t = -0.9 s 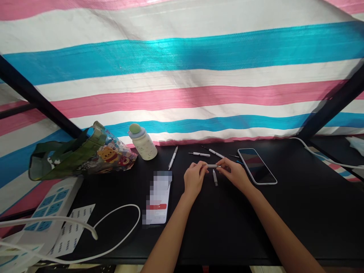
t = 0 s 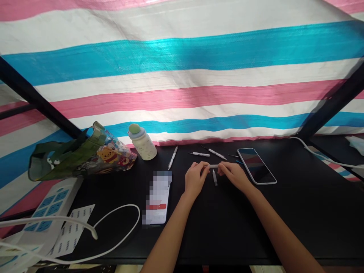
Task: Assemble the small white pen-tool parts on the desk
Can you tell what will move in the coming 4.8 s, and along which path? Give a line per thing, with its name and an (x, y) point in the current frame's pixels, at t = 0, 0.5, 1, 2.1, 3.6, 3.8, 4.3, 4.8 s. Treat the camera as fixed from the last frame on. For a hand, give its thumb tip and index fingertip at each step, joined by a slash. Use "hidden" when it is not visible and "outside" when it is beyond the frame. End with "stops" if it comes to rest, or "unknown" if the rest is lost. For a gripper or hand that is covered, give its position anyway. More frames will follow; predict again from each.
white pen barrel with pointed tip: (213, 166) (213, 165) (214, 166) (209, 172) (212, 167) (212, 166) (211, 168) (211, 169)
left hand: (209, 168)/(210, 166) (207, 167)/(210, 164) (209, 169)/(211, 166) (208, 174)/(210, 173) (208, 168)/(211, 168) (208, 168)/(211, 166) (207, 167)/(207, 173) (206, 166)/(206, 177)
right hand: (219, 165)/(219, 174) (219, 165)/(219, 171) (220, 164)/(222, 172) (212, 174)/(213, 176) (216, 168)/(216, 167) (217, 166)/(216, 166) (216, 169)/(215, 169) (217, 170)/(215, 169)

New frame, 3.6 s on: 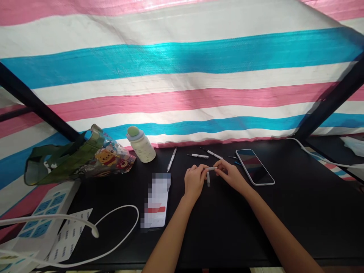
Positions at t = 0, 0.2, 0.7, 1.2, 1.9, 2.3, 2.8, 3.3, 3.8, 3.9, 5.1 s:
white pen barrel with gray end: (208, 178) (208, 178) (208, 178) (208, 178) (208, 178) (208, 178) (208, 178) (208, 178) (208, 178) (208, 178) (215, 182)
left hand: (207, 170)/(210, 170) (207, 170)/(210, 168) (206, 169)/(206, 175) (205, 168)/(205, 179) (205, 168)/(205, 181) (205, 167)/(206, 181) (206, 169)/(206, 182) (207, 169)/(208, 176) (211, 173)/(211, 172) stops
right hand: (215, 170)/(215, 169) (216, 168)/(215, 168) (215, 171)/(214, 170) (215, 172)/(214, 171) (216, 170)/(215, 169) (215, 171)/(214, 170) (216, 167)/(216, 176) (216, 167)/(216, 174) (216, 167)/(220, 174) (217, 166)/(220, 174) (217, 167)/(218, 171)

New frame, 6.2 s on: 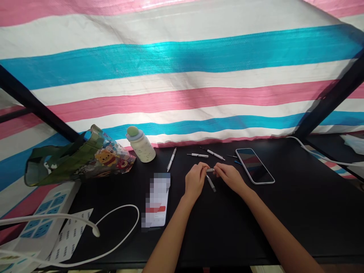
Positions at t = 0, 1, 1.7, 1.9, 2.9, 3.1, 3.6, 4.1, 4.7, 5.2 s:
right hand: (215, 168)/(216, 175) (213, 173)/(212, 171) (214, 172)/(213, 170) (214, 172)/(212, 169) (215, 168)/(215, 167) (215, 169)/(214, 167) (214, 169)/(214, 170) stops

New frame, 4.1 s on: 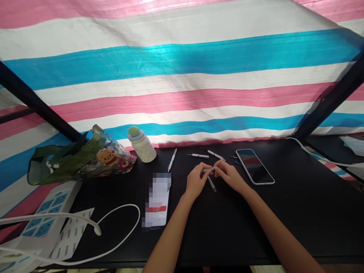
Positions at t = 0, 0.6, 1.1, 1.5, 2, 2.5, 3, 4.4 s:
right hand: (215, 168)/(215, 171) (215, 169)/(216, 175) (215, 169)/(216, 173) (218, 165)/(218, 168) (243, 159)/(251, 155) (239, 157)/(248, 153) stops

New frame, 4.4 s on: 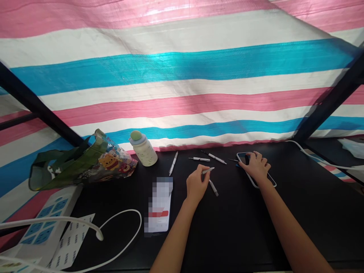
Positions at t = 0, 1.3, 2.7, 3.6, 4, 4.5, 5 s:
white pen barrel with gray end: (213, 188) (213, 188) (213, 188) (210, 184) (218, 183) (224, 184) (224, 184)
right hand: (241, 160)/(248, 155) (215, 170)/(213, 172) (214, 174)/(214, 170) (215, 170)/(216, 169) (214, 171)/(216, 178) (215, 171)/(215, 175) (216, 171)/(215, 174)

